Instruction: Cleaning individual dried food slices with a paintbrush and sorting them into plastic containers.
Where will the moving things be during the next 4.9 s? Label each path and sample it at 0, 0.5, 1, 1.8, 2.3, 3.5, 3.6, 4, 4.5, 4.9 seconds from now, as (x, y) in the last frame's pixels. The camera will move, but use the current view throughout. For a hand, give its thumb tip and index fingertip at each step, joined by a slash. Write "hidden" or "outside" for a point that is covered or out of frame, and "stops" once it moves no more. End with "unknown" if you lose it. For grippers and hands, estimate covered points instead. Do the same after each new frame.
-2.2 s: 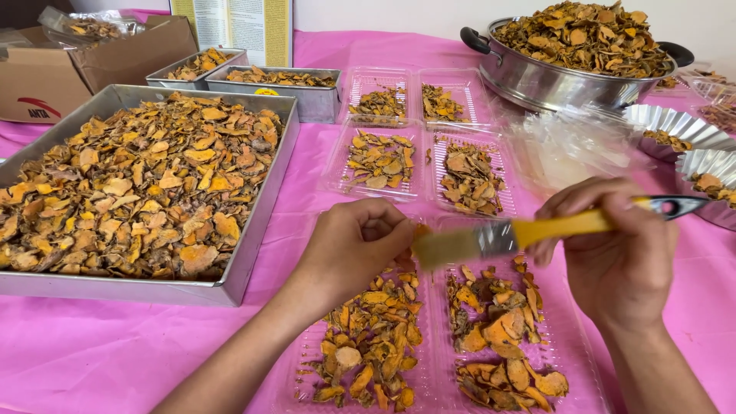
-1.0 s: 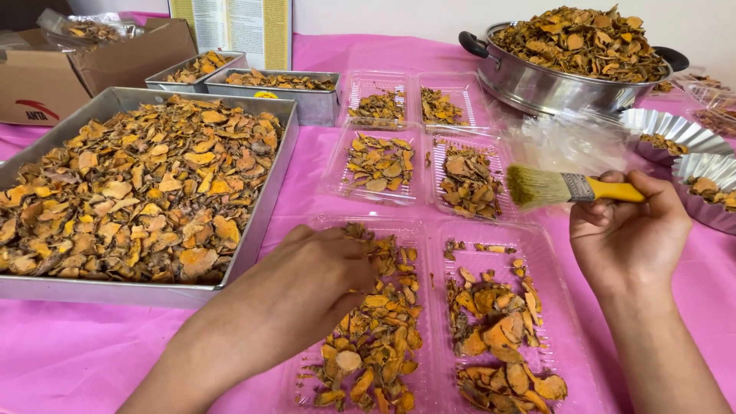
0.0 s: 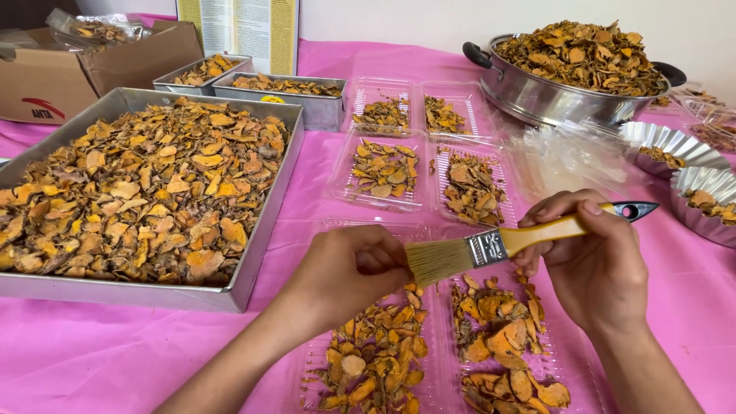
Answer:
yellow-handled paintbrush: (529, 236) (538, 252) (546, 255) (583, 218) (589, 253) (574, 249) (570, 243) (552, 230) (546, 245) (559, 230)
thin yellow-orange dried slice: hidden (413, 242) (424, 243) (440, 234) hidden hidden hidden hidden hidden hidden
left hand: (406, 280)/(409, 264) (411, 273)/(411, 260) (411, 265)/(416, 253) (430, 242)/(440, 228) (488, 261)/(503, 267) (380, 250)/(392, 255) (399, 254)/(409, 256) (421, 246)/(420, 245) (422, 232)/(426, 232) (428, 229)/(436, 229)
right hand: (582, 207)/(543, 219) (590, 225)/(553, 239) (606, 212)/(558, 238) (657, 187)/(599, 210) (657, 204)/(607, 230) (632, 201)/(584, 228) (628, 200)/(578, 222) (614, 201)/(564, 213) (600, 210)/(560, 228) (612, 210)/(572, 222)

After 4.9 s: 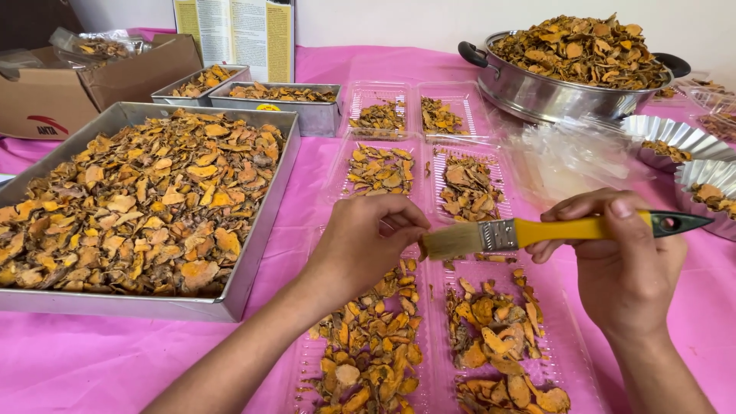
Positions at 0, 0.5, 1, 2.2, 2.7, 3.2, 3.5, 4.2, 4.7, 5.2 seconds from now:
yellow-handled paintbrush: (554, 231) (543, 235) (544, 239) (594, 243) (610, 219) (594, 232) (580, 237) (546, 249) (512, 239) (511, 252)
narrow orange dried slice: hidden hidden hidden hidden hidden hidden hidden hidden (384, 241) (406, 243)
left hand: (422, 233)/(430, 233) (409, 246)/(421, 244) (378, 286)/(385, 290) (449, 246)/(453, 238) (423, 268)/(423, 278) (351, 305)/(360, 297) (354, 284)/(347, 296) (374, 268)/(383, 270) (385, 254)/(387, 251) (401, 251)/(404, 249)
right hand: (607, 209)/(567, 222) (587, 204)/(551, 222) (588, 206)/(548, 225) (665, 209)/(613, 232) (689, 204)/(652, 223) (661, 205)/(612, 231) (646, 203)/(600, 235) (592, 202)/(551, 234) (561, 216)/(517, 229) (559, 223)/(515, 235)

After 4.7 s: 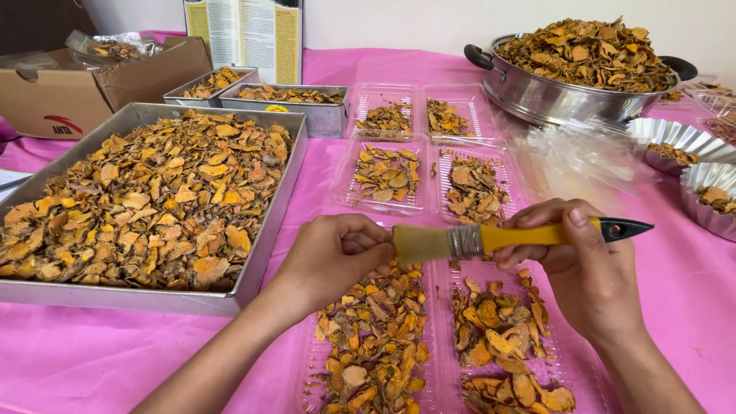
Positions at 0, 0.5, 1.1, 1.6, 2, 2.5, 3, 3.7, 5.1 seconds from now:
yellow-handled paintbrush: (517, 237) (516, 250) (539, 227) (558, 215) (546, 229) (567, 217) (582, 216) (649, 219) (546, 245)
narrow orange dried slice: (391, 238) (413, 240) (411, 226) (418, 218) (425, 205) (433, 211) (441, 217) hidden hidden
left hand: (392, 251)/(394, 248) (407, 248)/(411, 246) (410, 240)/(414, 233) (411, 231)/(418, 220) (420, 224)/(425, 214) (437, 246)/(447, 235) (439, 233)/(447, 230) (502, 235)/(514, 232) (414, 249)/(419, 231)
right hand: (566, 214)/(523, 226) (564, 221)/(520, 233) (605, 201)/(554, 210) (621, 195)/(567, 205) (612, 190)/(561, 212) (633, 191)/(577, 208) (646, 190)/(588, 212) outside/(682, 218) (608, 221)/(561, 228)

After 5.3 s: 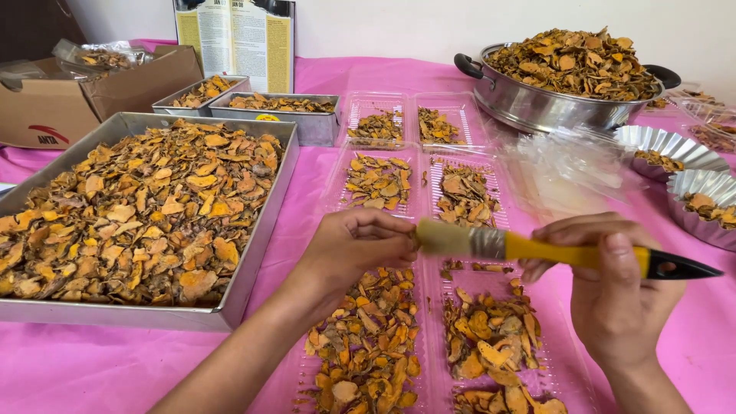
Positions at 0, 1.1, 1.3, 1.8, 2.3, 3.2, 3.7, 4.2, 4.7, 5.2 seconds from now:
yellow-handled paintbrush: (552, 253) (540, 266) (539, 262) (552, 240) (549, 236) (537, 232) (549, 232) (520, 253) (528, 256) (636, 207)
curled brown dried slice: (415, 239) (417, 224) (414, 223) (412, 227) (410, 219) (412, 217) (413, 216) (420, 224) (412, 224) (498, 254)
left hand: (411, 247)/(413, 235) (410, 230)/(415, 217) (407, 229)/(417, 220) (403, 228)/(417, 212) (403, 237)/(417, 212) (405, 225)/(419, 210) (405, 223)/(417, 205) (415, 228)/(427, 214) (402, 229)/(416, 214) (497, 259)/(503, 235)
right hand: (605, 240)/(560, 249) (586, 245)/(549, 251) (595, 233)/(549, 243) (610, 228)/(568, 232) (602, 220)/(554, 234) (592, 212)/(553, 218) (599, 219)/(560, 224) (572, 227)/(536, 239) (588, 228)/(547, 236) (710, 208)/(656, 209)

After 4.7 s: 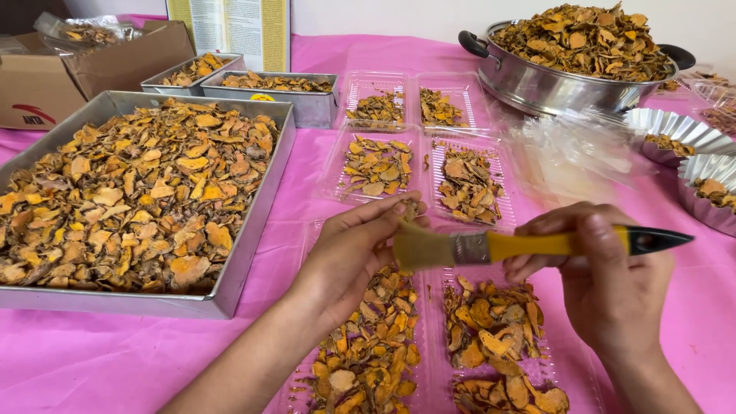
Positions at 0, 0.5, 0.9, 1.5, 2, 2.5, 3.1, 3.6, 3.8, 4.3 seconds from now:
yellow-handled paintbrush: (535, 245) (652, 194) (613, 208) (586, 229) (542, 249) (515, 270) (534, 245) (544, 232) (549, 234) (551, 238)
curled brown dried slice: (412, 210) (502, 243) hidden hidden hidden hidden hidden hidden hidden hidden
brown-edged orange dried slice: hidden hidden hidden hidden hidden hidden (393, 235) (409, 230) (407, 230) (412, 225)
left hand: (401, 215)/(416, 200) (501, 248)/(507, 223) (389, 272)/(387, 258) (373, 278)/(375, 271) (380, 266)/(380, 267) (392, 258)/(390, 247) (396, 254)/(396, 238) (404, 244)/(402, 229) (405, 245)/(402, 229) (408, 240)/(406, 224)
right hand: (603, 216)/(556, 224) (734, 194)/(674, 196) (714, 197)/(649, 211) (673, 205)/(597, 221) (600, 221)/(547, 235) (559, 261)/(520, 255) (576, 246)/(539, 237) (598, 224)/(557, 223) (608, 218)/(569, 222) (608, 217)/(567, 222)

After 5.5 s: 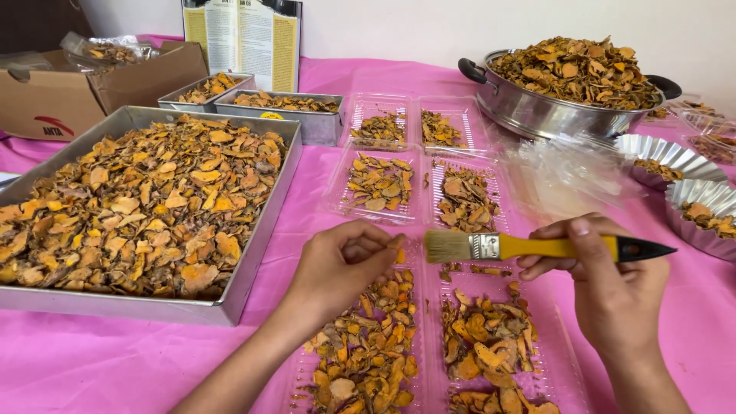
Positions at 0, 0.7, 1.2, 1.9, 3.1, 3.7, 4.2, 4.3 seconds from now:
yellow-handled paintbrush: (541, 247) (536, 258) (535, 258) (539, 255) (583, 269) (595, 244) (569, 262) (566, 262)
small orange-brown dried slice: hidden hidden hidden (410, 279) (431, 273) hidden hidden hidden
left hand: (398, 257)/(398, 253) (381, 266)/(389, 269) (387, 286)/(393, 280) (410, 278)/(411, 262) (429, 260)/(443, 245) (382, 288)/(372, 278) (384, 291)/(383, 274) (386, 298)/(389, 276)
right hand: (576, 227)/(550, 234) (564, 232)/(534, 244) (563, 232)/(533, 245) (582, 232)/(553, 237) (650, 238)/(594, 253) (667, 224)/(612, 232) (627, 232)/(579, 251) (623, 234)/(575, 253)

